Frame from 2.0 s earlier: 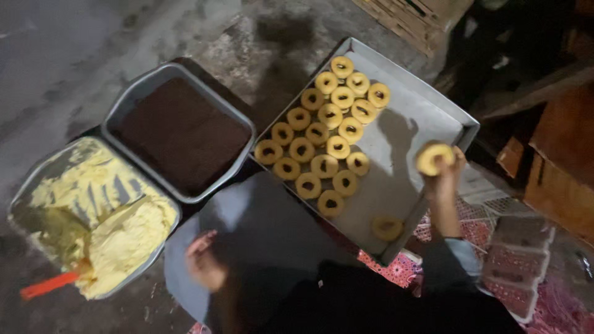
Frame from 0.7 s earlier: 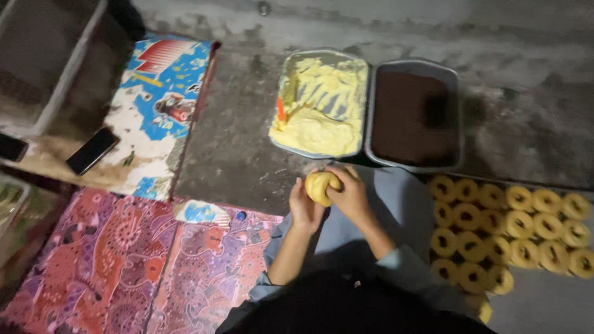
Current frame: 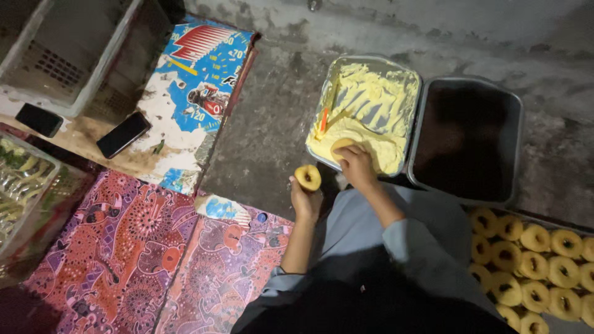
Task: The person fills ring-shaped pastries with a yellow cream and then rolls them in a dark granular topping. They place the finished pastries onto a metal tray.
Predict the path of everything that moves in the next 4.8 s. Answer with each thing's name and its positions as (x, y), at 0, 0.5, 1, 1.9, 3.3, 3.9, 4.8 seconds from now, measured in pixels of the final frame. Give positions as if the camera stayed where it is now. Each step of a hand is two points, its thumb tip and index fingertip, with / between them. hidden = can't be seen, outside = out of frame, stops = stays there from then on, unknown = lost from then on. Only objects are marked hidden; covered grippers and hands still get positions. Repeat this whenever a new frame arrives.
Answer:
ring-shaped pastry: (308, 177) (318, 175) (329, 176) (437, 167) hidden hidden outside
ring-shaped pastry: (344, 148) (348, 148) (356, 178) (477, 190) outside outside (451, 263)
left hand: (291, 178)/(306, 170) (301, 174)/(315, 168) (318, 180)/(328, 171) (440, 171)/(439, 171) (352, 194)/(352, 189) (344, 186)/(328, 163) (426, 259)/(427, 229)
right hand: (343, 161)/(338, 151) (341, 161)/(337, 153) (355, 190)/(351, 181) (497, 196)/(492, 188) outside outside (491, 268)/(469, 252)

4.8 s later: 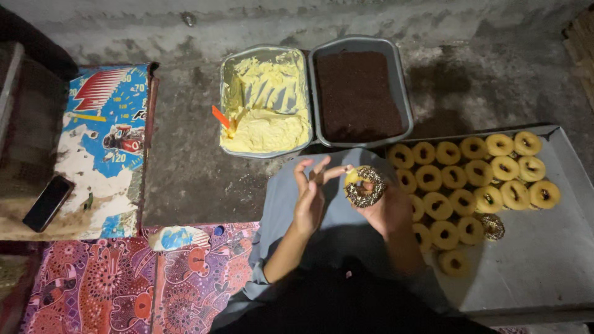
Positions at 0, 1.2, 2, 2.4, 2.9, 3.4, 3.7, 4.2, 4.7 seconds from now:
ring-shaped pastry: (364, 186) (340, 102) (525, 227) (517, 234) (490, 226) stops
ring-shaped pastry: (454, 263) (454, 263) (454, 263) (454, 263) (457, 275) (446, 261) (350, 193) (285, 178) (237, 189)
ring-shaped pastry: hidden hidden hidden hidden hidden hidden (334, 195) (261, 193) (237, 195)
left hand: (314, 183)/(313, 159) (235, 257)/(215, 249) (249, 240)/(242, 239) (262, 238)/(256, 233) (249, 245)/(246, 240) (242, 230)/(240, 225) (337, 212)/(332, 188) (247, 187)/(262, 176) (221, 191)/(240, 180)
right hand: (391, 175)/(369, 169) (341, 108)/(340, 99) (523, 232)/(536, 224) (512, 241)/(521, 233) (467, 278)/(470, 275) (440, 265)/(440, 253) (349, 195)/(348, 177) (287, 177)/(285, 154) (243, 205)/(235, 189)

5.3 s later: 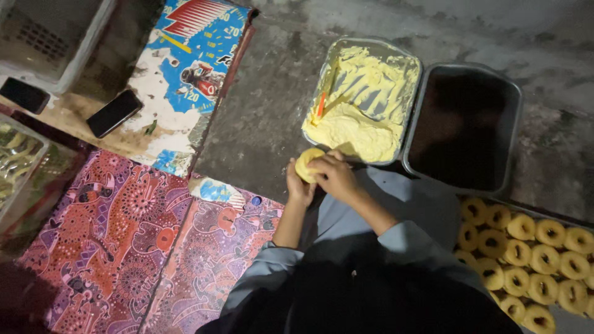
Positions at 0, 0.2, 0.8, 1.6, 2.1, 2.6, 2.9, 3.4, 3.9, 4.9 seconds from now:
ring-shaped pastry: (314, 163) (349, 133) (333, 148) (402, 163) (479, 165) (505, 164) (519, 176) (521, 172) (523, 201) outside
ring-shaped pastry: (304, 168) (314, 165) (313, 166) (378, 182) (428, 166) (443, 164) (438, 137) (444, 157) (494, 194) hidden
left hand: (292, 163)/(309, 159) (298, 165)/(312, 158) (304, 170)/(313, 161) (367, 181)/(378, 177) (428, 164)/(428, 158) (431, 162)/(444, 161) (435, 140)/(434, 131) (434, 153)/(447, 152) (467, 176)/(462, 171) (318, 286)/(285, 267)
right hand: (320, 172)/(316, 164) (341, 145)/(338, 136) (334, 162)/(330, 154) (401, 175)/(404, 163) (493, 167)/(490, 161) (490, 174)/(503, 165) (498, 187)/(510, 178) (495, 183)/(502, 173) (519, 201)/(507, 191) (397, 278)/(417, 264)

